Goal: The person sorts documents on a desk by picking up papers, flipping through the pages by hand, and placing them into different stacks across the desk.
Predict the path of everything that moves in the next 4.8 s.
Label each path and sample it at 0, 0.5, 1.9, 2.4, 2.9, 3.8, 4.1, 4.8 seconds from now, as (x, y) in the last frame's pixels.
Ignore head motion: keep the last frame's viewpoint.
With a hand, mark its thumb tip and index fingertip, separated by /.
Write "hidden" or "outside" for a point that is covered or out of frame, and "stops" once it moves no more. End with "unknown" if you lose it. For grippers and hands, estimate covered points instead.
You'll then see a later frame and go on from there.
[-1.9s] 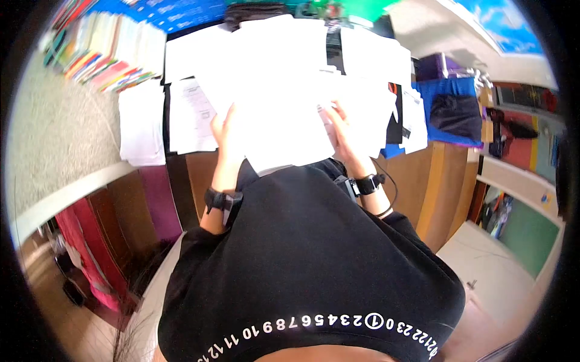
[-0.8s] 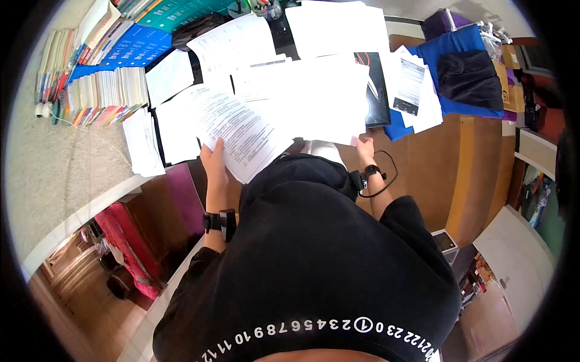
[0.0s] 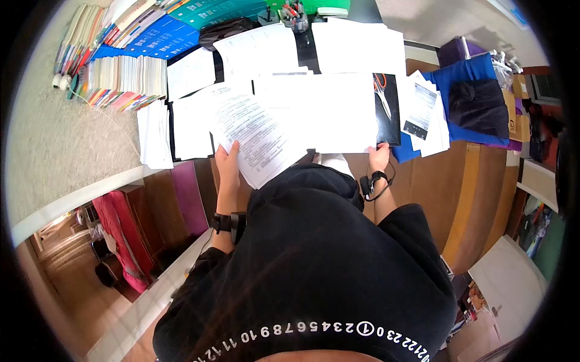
densely printed document: (254, 134) (235, 135) (164, 142) (144, 141) (189, 75) (173, 79) (180, 76) (155, 88)
curled, sparsely printed document: hidden hidden (169, 132) (158, 131) (152, 139) (147, 170) (145, 177) (138, 156)
left hand: (236, 142)/(235, 135) (230, 142)/(231, 134) (182, 148)/(184, 143) (170, 146)/(172, 149) (150, 152)/(151, 148) (147, 173)/(143, 166) (142, 186)/(140, 180) (139, 161)/(136, 155)
right hand: (373, 146)/(377, 147) (374, 144)/(380, 141) (234, 133)/(236, 125) (202, 134)/(201, 126) (234, 87)/(236, 82) (180, 52)/(181, 50) (185, 49)/(186, 48) (188, 114)/(188, 107)

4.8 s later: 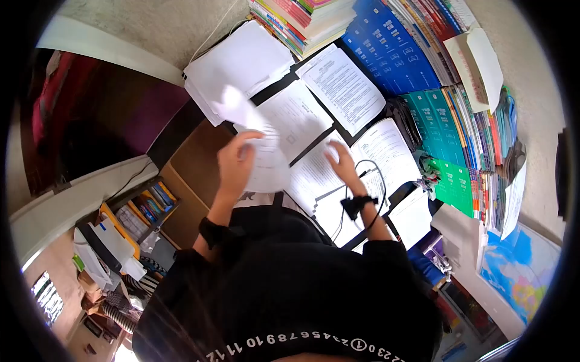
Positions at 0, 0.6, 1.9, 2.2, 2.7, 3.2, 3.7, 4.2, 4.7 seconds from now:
curled, sparsely printed document: (259, 145) (334, 190) (326, 206) (339, 219) (318, 211) (314, 209) (318, 200) (371, 229) (354, 213)
thick stack of printed forms: (337, 217) (337, 217) (337, 217) (337, 217) (337, 217) (360, 222) (361, 219) (392, 228) (358, 216)
left hand: (251, 149)/(258, 138) (301, 173)/(303, 135) (310, 207)/(321, 185) (320, 217)/(333, 198) (297, 211)/(313, 178) (292, 203)/(306, 175) (306, 204)/(312, 186) (368, 236)/(373, 223) (346, 206)/(347, 198)
right hand: (327, 153)/(330, 142) (359, 219)/(391, 200) (350, 282)/(352, 285) (322, 273)/(320, 275) (329, 232)/(324, 229) (337, 222)/(340, 222) (325, 210)/(329, 205) (384, 251)/(373, 237) (358, 229)/(358, 231)

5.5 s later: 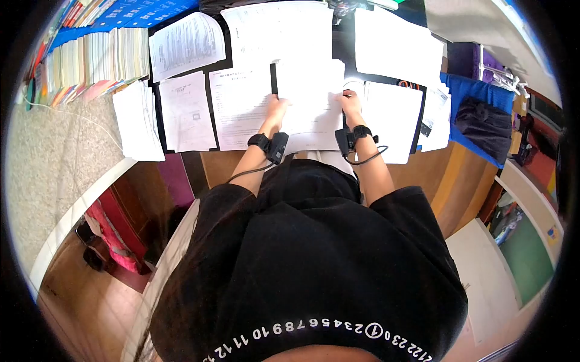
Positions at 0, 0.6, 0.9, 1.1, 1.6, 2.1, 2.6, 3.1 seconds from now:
curled, sparsely printed document: (310, 104) (320, 99) (321, 114) (321, 122) (325, 134) (323, 124) (314, 118) (318, 109)
thick stack of printed forms: (311, 105) (319, 100) (321, 115) (321, 124) (325, 135) (323, 125) (314, 120) (319, 111)
left hand: (291, 104)/(286, 97) (290, 116)/(293, 106) (291, 128)/(291, 108) (294, 130)/(293, 112) (296, 136)/(292, 113) (290, 122)/(291, 114) (290, 124)/(282, 117) (286, 123)/(281, 118)
right hand: (335, 99)/(346, 93) (351, 112)/(353, 105) (351, 126)/(355, 116) (349, 132)/(351, 125) (351, 128)/(348, 124) (344, 121)/(345, 116) (336, 132)/(341, 130) (341, 121)/(347, 122)

